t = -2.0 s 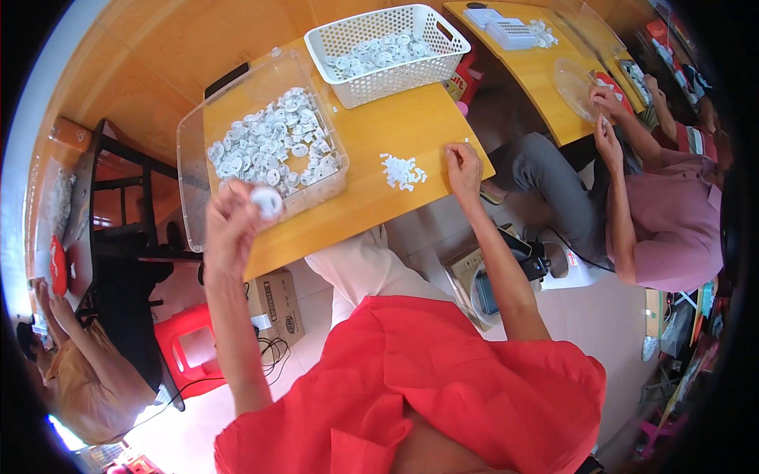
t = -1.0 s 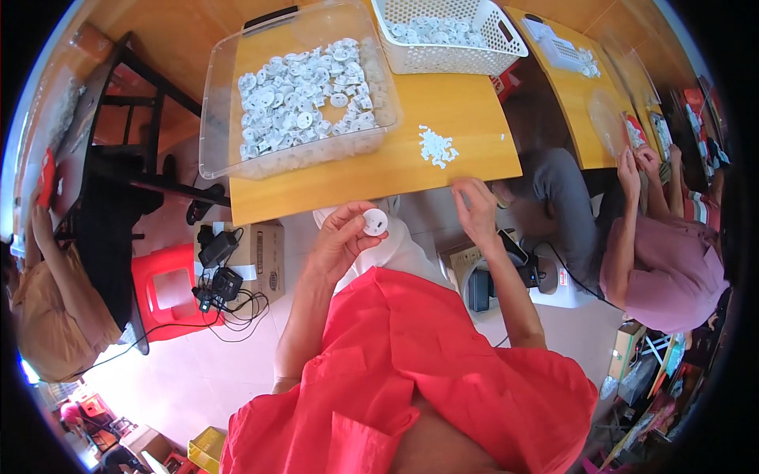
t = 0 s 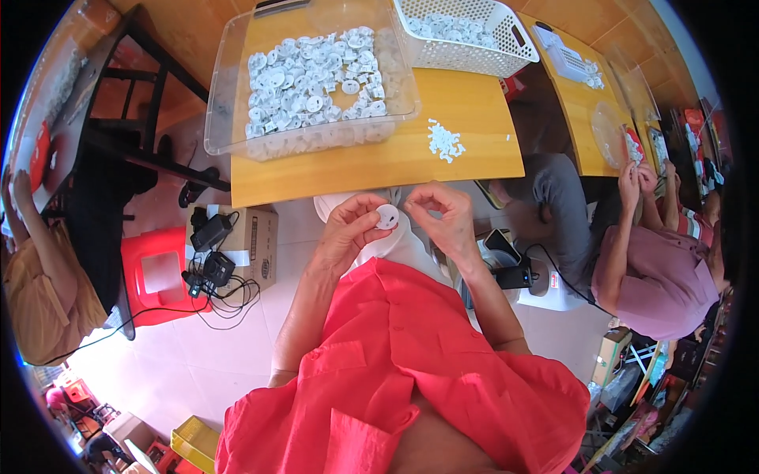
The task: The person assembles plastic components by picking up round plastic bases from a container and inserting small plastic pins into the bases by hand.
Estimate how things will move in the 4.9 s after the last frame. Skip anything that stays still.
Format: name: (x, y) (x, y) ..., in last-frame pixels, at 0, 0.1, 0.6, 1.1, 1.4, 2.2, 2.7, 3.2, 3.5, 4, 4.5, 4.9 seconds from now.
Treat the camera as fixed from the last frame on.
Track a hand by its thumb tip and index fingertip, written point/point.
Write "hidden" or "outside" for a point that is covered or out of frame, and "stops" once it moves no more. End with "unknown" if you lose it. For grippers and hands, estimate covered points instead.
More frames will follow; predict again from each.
round white plastic base: (386, 216) (386, 216) (387, 212) (386, 218) (388, 222) (385, 226) (387, 220) (394, 219) (394, 221) (398, 214) (397, 196) hidden
right hand: (410, 205)/(411, 199) (411, 205)/(410, 199) (404, 217)/(403, 207) (400, 217)/(401, 215) (400, 225)/(401, 219) (396, 224)/(400, 219) (404, 217)/(402, 210) (411, 215)/(414, 205) (408, 217)/(410, 207) (411, 214)/(414, 212) (459, 165)/(459, 162) (481, 139)/(481, 138)

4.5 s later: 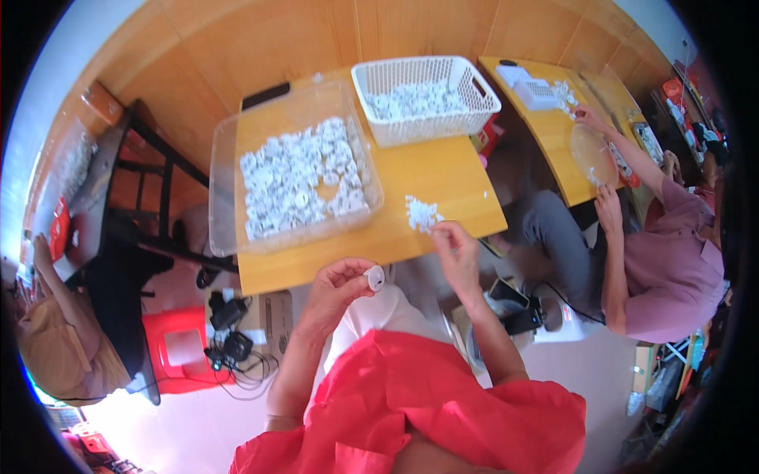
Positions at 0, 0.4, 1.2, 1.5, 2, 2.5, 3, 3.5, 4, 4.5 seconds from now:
round white plastic base: (331, 179) (331, 179) (319, 205) (312, 223) (353, 304) (354, 305) (351, 307) (364, 295) (374, 291) (380, 296)
small white plastic pin: hidden hidden hidden hidden hidden hidden hidden (405, 264) (377, 291) hidden
left hand: (367, 277)/(371, 263) (380, 87)/(370, 73) (323, 167)/(316, 162) (312, 225)/(299, 217) (346, 306)/(345, 292) (348, 306)/(347, 295) (347, 309)/(346, 297) (352, 294)/(361, 283) (362, 290)/(371, 280) (372, 296)/(379, 286)
right hand: (434, 236)/(434, 232) (458, 201)/(458, 200) (456, 202)/(456, 201) (457, 210)/(458, 210) (429, 249)/(432, 234) (432, 253)/(432, 240) (435, 231)/(437, 230) (410, 266)/(409, 261) (386, 293)/(384, 290) (391, 298)/(388, 296)

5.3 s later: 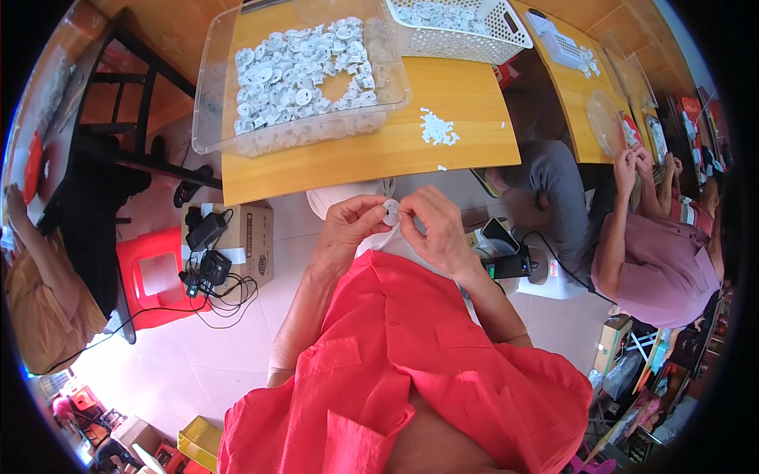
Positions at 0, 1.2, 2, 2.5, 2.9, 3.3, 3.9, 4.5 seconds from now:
round white plastic base: (391, 212) outside hidden hidden hidden hidden hidden hidden
round white plastic base: hidden hidden hidden hidden hidden hidden (350, 85) (393, 193)
small white plastic pin: (442, 167) (442, 167) hidden hidden hidden hidden hidden (400, 186)
left hand: (380, 207)/(388, 201) (436, 0)/outside (292, 84)/(297, 77) (305, 90)/(311, 88) (345, 100)/(345, 89) (351, 110)/(348, 106) (338, 89)/(342, 87) (384, 203)/(391, 181)
right hand: (406, 215)/(410, 212) (405, 235)/(408, 232) (445, 178)/(444, 166) (424, 210)/(423, 207) (392, 238)/(392, 236) (388, 242)/(387, 237) (405, 215)/(404, 211) (404, 195)/(407, 187)

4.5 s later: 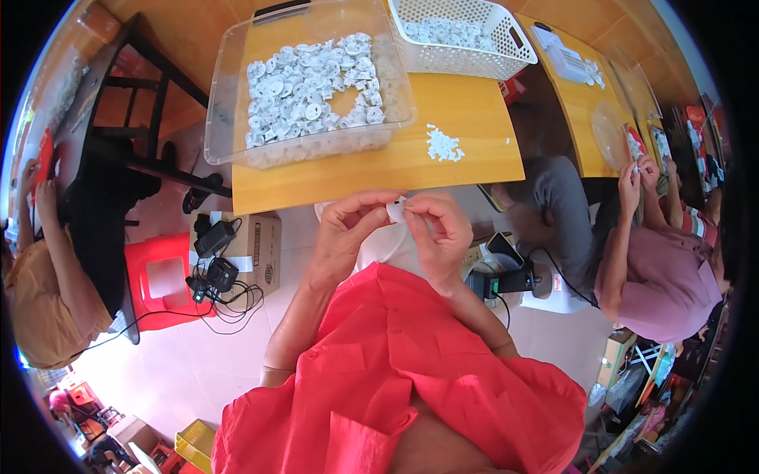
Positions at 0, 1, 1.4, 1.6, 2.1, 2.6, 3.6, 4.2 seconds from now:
left hand: (389, 219)/(396, 199) (392, 228)/(384, 196) (392, 230)/(386, 198) (390, 230)/(385, 195) (390, 232)/(387, 200) (396, 233)/(391, 201) (401, 215)/(397, 187) (439, 92)/(436, 68)
right hand: (408, 212)/(411, 205) (402, 218)/(407, 212) (405, 218)/(408, 213) (404, 219)/(407, 214) (403, 221)/(405, 213) (407, 218)/(412, 216) (422, 212)/(419, 210) (421, 258)/(422, 256)

